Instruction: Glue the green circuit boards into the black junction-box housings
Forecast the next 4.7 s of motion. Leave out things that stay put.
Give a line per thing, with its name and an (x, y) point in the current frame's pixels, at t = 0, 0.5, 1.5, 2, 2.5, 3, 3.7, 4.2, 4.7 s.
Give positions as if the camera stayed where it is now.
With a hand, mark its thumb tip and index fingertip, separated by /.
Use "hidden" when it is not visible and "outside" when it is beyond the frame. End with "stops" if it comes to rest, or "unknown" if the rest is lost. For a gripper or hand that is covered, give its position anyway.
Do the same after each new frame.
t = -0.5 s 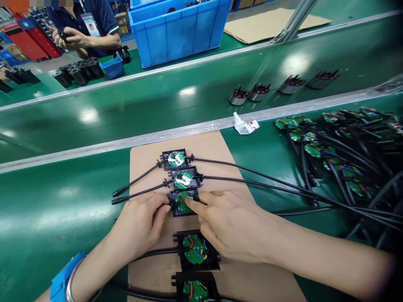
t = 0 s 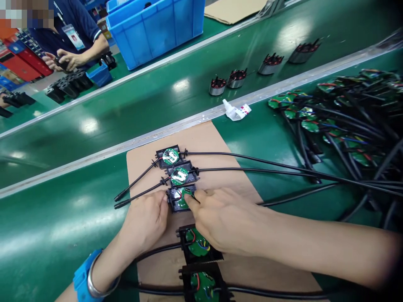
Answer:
green circuit board with black cables: (184, 198) (182, 198) (186, 197) (187, 196) (187, 199) (189, 214) stops
left hand: (165, 196)/(165, 210) (166, 201)/(169, 196) (173, 218)/(194, 203) (172, 219)/(197, 199) (177, 227)/(201, 208) (151, 181)/(155, 183) (160, 175)/(164, 178) (163, 180)/(166, 181) (164, 175)/(165, 187)
right hand: (197, 215)/(189, 203) (197, 214)/(191, 207) (210, 200)/(209, 208) (207, 194)/(204, 199) (211, 199)/(210, 210) (211, 174)/(205, 174) (196, 180)/(189, 178) (192, 185)/(188, 181) (191, 186)/(191, 184)

